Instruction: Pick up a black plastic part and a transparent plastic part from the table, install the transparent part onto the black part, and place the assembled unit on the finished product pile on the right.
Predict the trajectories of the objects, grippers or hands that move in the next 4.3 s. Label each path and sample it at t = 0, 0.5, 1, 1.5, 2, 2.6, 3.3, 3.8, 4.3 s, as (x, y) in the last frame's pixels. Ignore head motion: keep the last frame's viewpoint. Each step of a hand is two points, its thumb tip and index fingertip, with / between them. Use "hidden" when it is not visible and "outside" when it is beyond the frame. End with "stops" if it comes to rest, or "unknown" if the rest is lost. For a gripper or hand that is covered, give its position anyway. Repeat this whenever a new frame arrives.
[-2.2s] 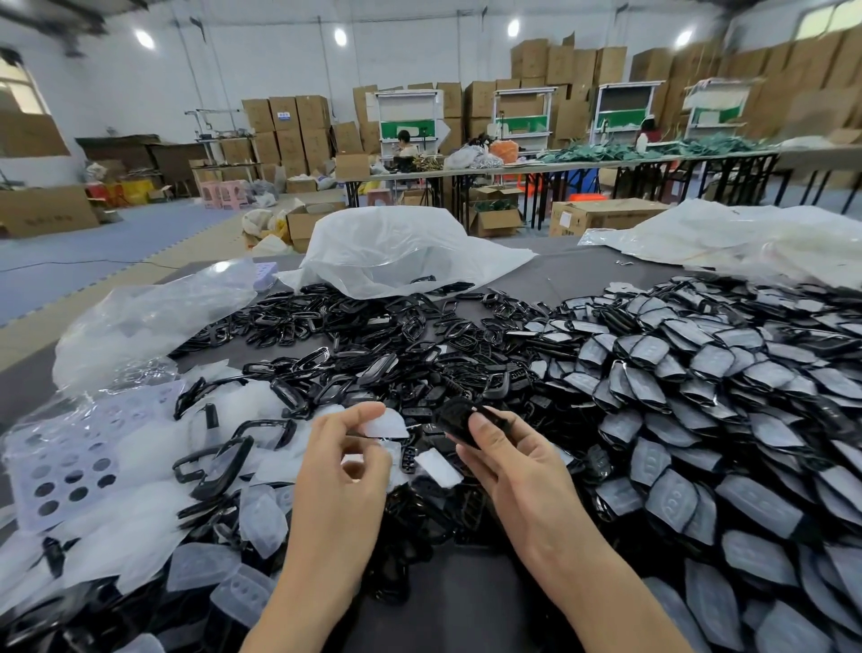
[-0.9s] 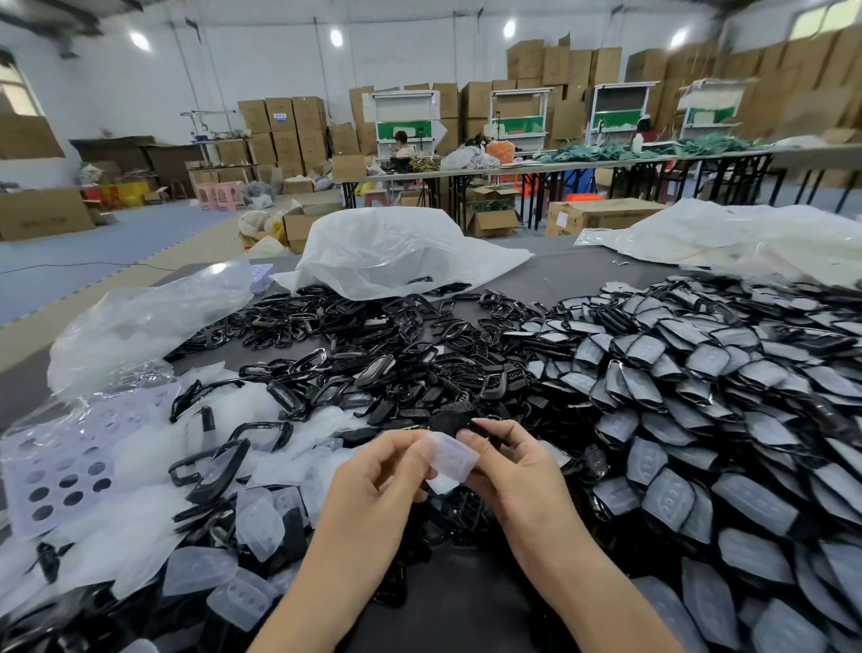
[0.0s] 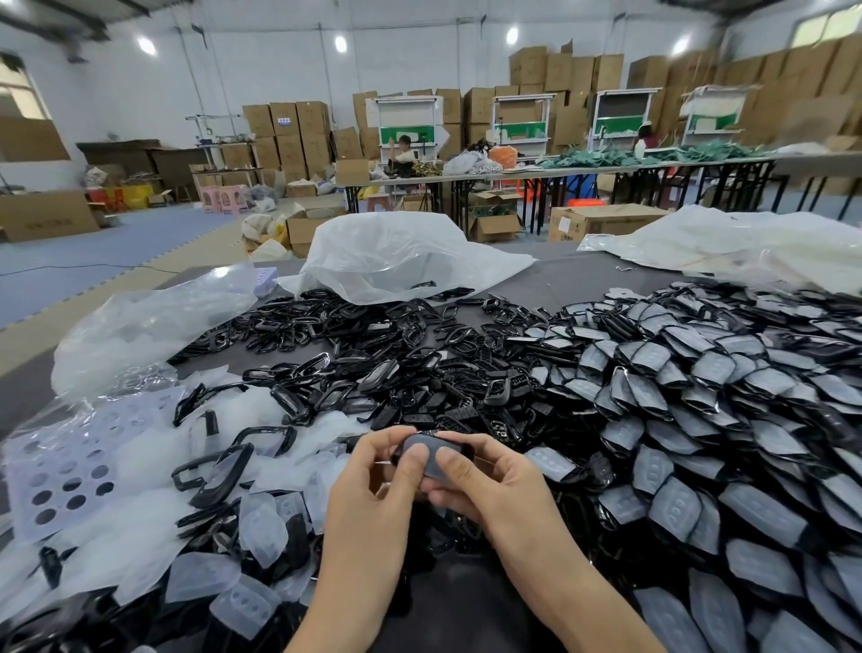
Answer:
black key fob shell: (434, 458) (452, 456) (471, 461) (453, 470) (460, 468) (464, 463) (455, 463) (461, 468) (475, 475)
translucent plastic cover: (432, 456) (441, 457) (460, 461) (448, 470) (456, 468) (460, 463) (452, 463) (459, 468) (473, 476)
left hand: (418, 446)/(421, 438) (437, 471)/(441, 448) (428, 462)/(447, 452) (438, 470)/(443, 465) (420, 466)/(444, 459) (435, 466)/(451, 451) (432, 463)/(448, 452) (434, 464)/(460, 444) (451, 466)/(474, 430)
right hand: (438, 451)/(430, 438) (446, 448)/(448, 440) (444, 457)/(455, 445) (449, 460)/(435, 454) (438, 469)/(439, 450) (446, 459)/(441, 447) (439, 454)/(443, 447) (440, 456)/(441, 450) (444, 463)/(458, 464)

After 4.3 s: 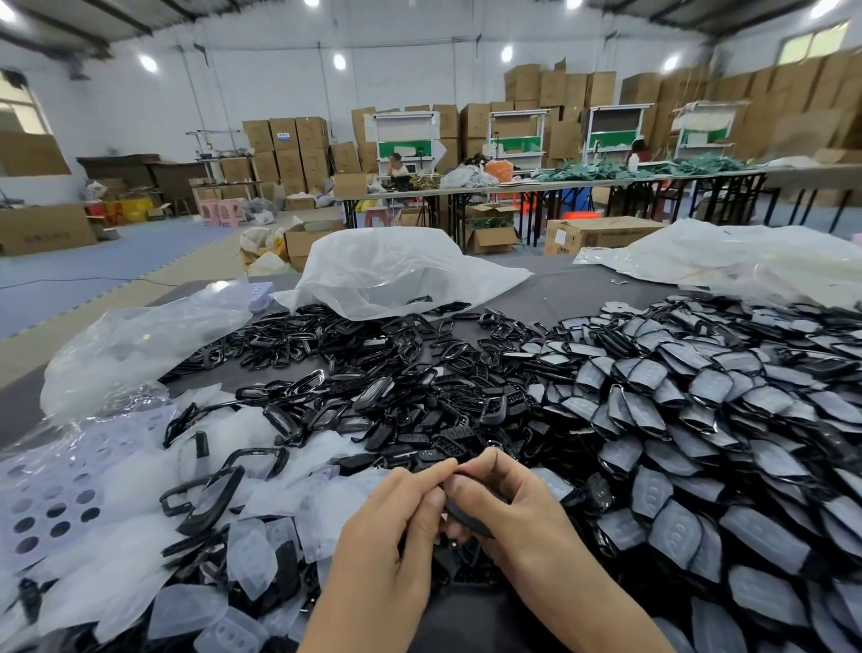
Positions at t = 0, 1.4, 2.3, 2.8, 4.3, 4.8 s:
black key fob shell: (467, 504) (444, 488) (429, 481) (637, 357) hidden hidden
translucent plastic cover: (465, 505) (443, 488) (429, 481) (640, 354) hidden hidden
black key fob shell: hidden hidden hidden hidden (468, 453) (457, 485)
left hand: (443, 494)/(466, 456) (420, 491)/(438, 478) (404, 482)/(428, 463) (427, 497)/(446, 470) (377, 465)/(395, 454) (411, 498)/(437, 466)
right hand: (436, 491)/(450, 491) (429, 495)/(430, 474) (449, 476)/(436, 469) (646, 359)/(657, 346) (476, 465)/(467, 425) (442, 488)/(437, 470)

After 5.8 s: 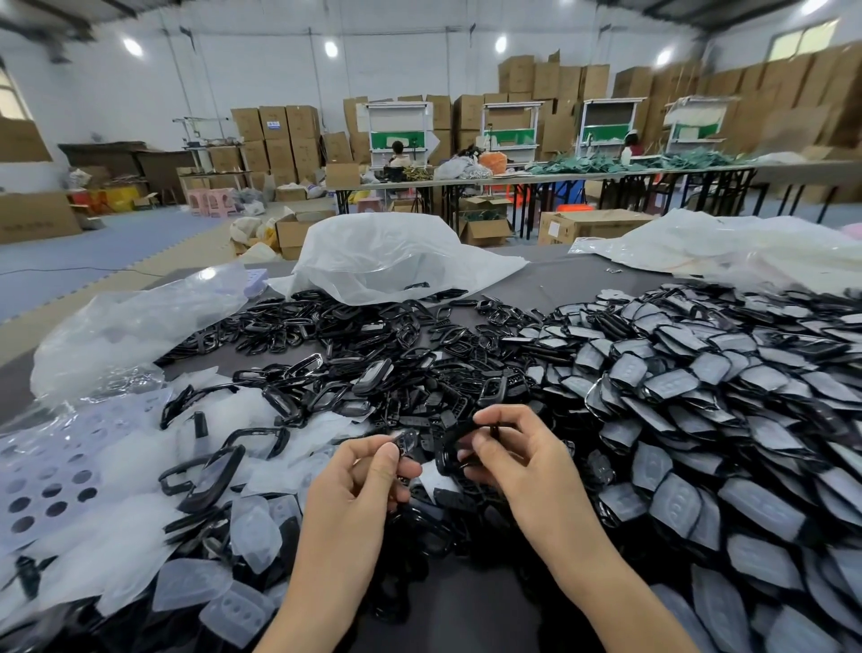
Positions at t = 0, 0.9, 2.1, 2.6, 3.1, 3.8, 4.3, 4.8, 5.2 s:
black key fob shell: (467, 446) (414, 457) (488, 441) (485, 438) (436, 467) (471, 437) (450, 441) (424, 443) (428, 451)
translucent plastic cover: hidden hidden hidden hidden (393, 455) (393, 430) (448, 473) (417, 452) (423, 451)
left hand: (390, 447)/(398, 446) (420, 466)/(405, 413) (435, 457)/(437, 453) (342, 457)/(343, 462) (384, 446)/(387, 454) (383, 443)/(393, 411) (429, 467)/(447, 449) (405, 445)/(403, 448) (415, 453)/(409, 435)
right hand: (475, 436)/(467, 420) (444, 438)/(411, 427) (507, 408)/(473, 411) (477, 435)/(466, 431) (426, 457)/(405, 458) (462, 429)/(443, 424) (454, 437)/(457, 429) (439, 442)/(428, 437) (432, 451)/(433, 439)

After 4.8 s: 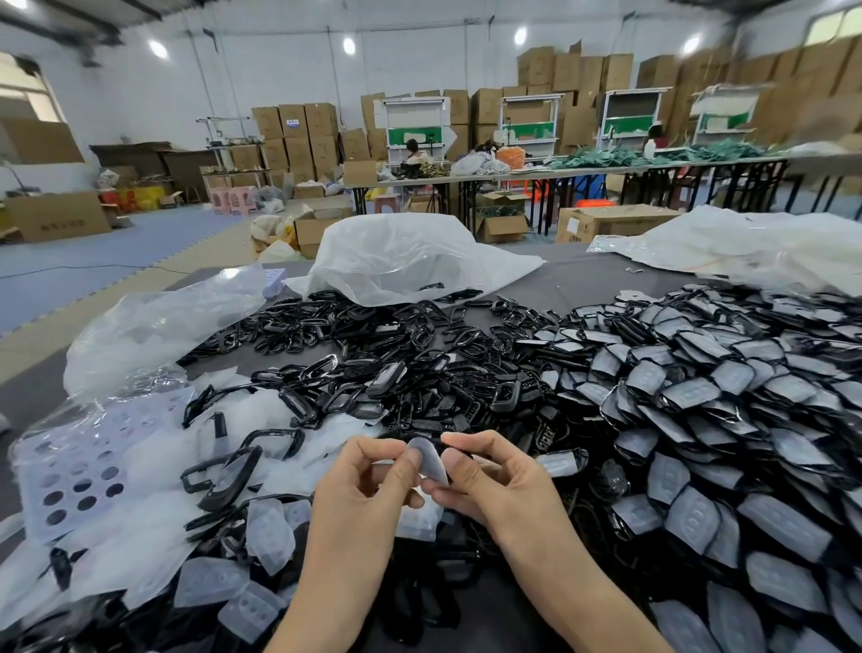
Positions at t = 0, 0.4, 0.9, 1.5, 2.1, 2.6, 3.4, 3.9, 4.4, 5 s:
black key fob shell: (434, 452) (439, 460) (446, 465) (462, 467) (470, 469) (452, 459) (462, 469) (482, 485) (491, 478) (443, 468)
translucent plastic cover: (427, 460) (433, 460) (439, 465) (454, 466) (464, 467) (446, 459) (457, 469) (479, 485) (490, 478) (442, 468)
left hand: (415, 453)/(413, 456) (425, 462)/(420, 444) (413, 457)/(430, 450) (433, 466)/(449, 446) (440, 473)/(457, 453) (422, 460)/(436, 454) (433, 473)/(451, 463) (454, 470)/(476, 450) (455, 488)/(487, 472) (418, 458)/(430, 466)
right hand: (449, 452)/(438, 447) (443, 461)/(443, 447) (446, 459)/(450, 452) (447, 459)/(439, 449) (442, 458)/(443, 452) (455, 450)/(443, 442) (447, 461)/(449, 455) (462, 456)/(493, 473) (469, 451)/(504, 464) (444, 463)/(425, 448)

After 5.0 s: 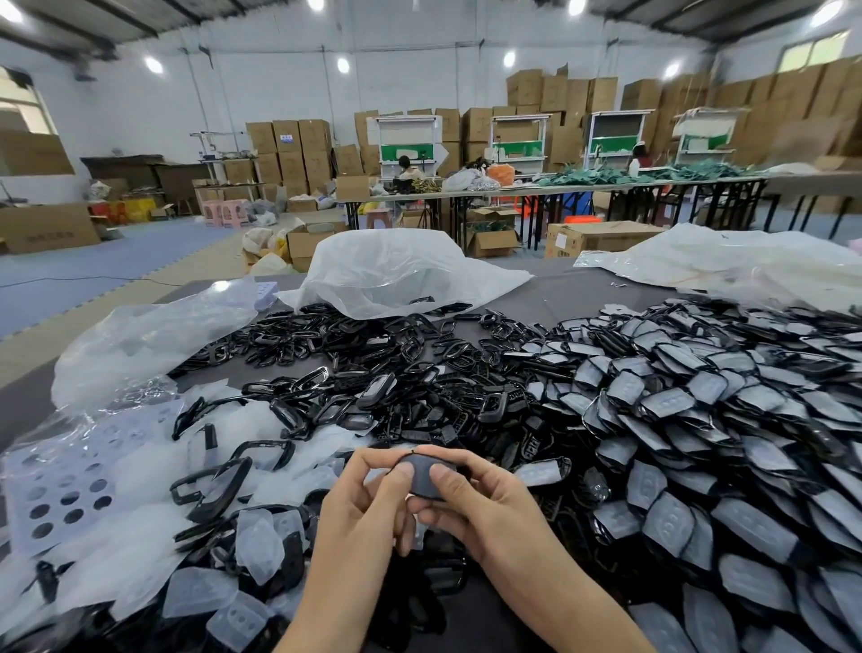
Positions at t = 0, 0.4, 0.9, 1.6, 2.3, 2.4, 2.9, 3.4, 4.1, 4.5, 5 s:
black key fob shell: (430, 475) (429, 476) (474, 432) hidden hidden hidden hidden hidden hidden hidden hidden
translucent plastic cover: (428, 475) (428, 476) (470, 431) hidden hidden hidden hidden hidden hidden hidden hidden
black key fob shell: hidden hidden hidden hidden hidden (491, 405) (474, 458) (466, 457) (438, 470) (433, 478) (496, 455)
black button insert: hidden hidden hidden hidden (417, 466) (413, 459) (430, 464) (436, 463) (433, 469) (432, 478) hidden
left hand: (406, 466)/(417, 474) (410, 463)/(419, 468) (412, 472)/(428, 447) (449, 551)/(449, 509) (422, 480)/(420, 471) (413, 468)/(414, 463) (410, 463)/(431, 465) (422, 469)/(431, 471) (418, 471)/(416, 456) (420, 478)/(423, 460) (446, 548)/(441, 514)
right hand: (431, 471)/(412, 456) (435, 468)/(412, 452) (487, 428)/(472, 412) (460, 465)/(458, 421) (483, 425)/(476, 397) (478, 421)/(474, 404) (496, 443)/(473, 430) (473, 456)/(456, 432) (454, 461)/(431, 445) (442, 470)/(425, 454) (485, 447)/(486, 435)

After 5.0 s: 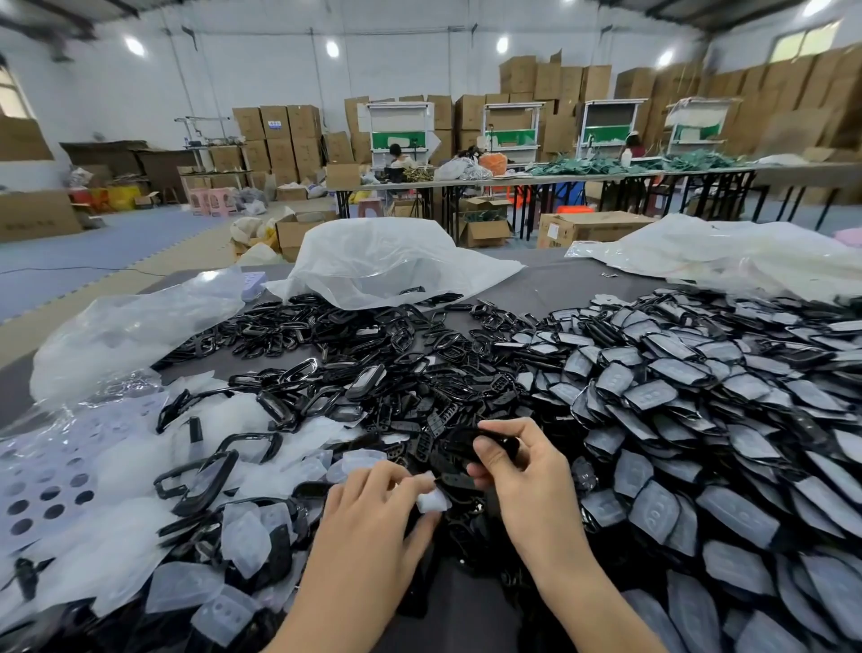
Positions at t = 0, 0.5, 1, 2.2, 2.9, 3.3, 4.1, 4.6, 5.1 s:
black key fob shell: (485, 446) (460, 450) (434, 466) (433, 464) (439, 457) (458, 445) (427, 466) (429, 465) (431, 472)
translucent plastic cover: (431, 499) (408, 484) (422, 489) (395, 456) (410, 485) (425, 474) (422, 466) (422, 465) (427, 472)
left hand: (435, 538)/(430, 505) (406, 470)/(413, 490) (397, 458)/(414, 468) (385, 461)/(392, 435) (420, 486)/(436, 478) (413, 464)/(427, 452) (404, 464)/(407, 448) (415, 468)/(424, 463) (407, 471)/(427, 464)
right hand: (474, 438)/(475, 426) (457, 446)/(453, 436) (432, 459)/(428, 451) (435, 461)/(429, 446) (443, 454)/(436, 437) (455, 447)/(459, 437) (428, 463)/(418, 445) (431, 465)/(419, 444) (428, 463)/(420, 456)

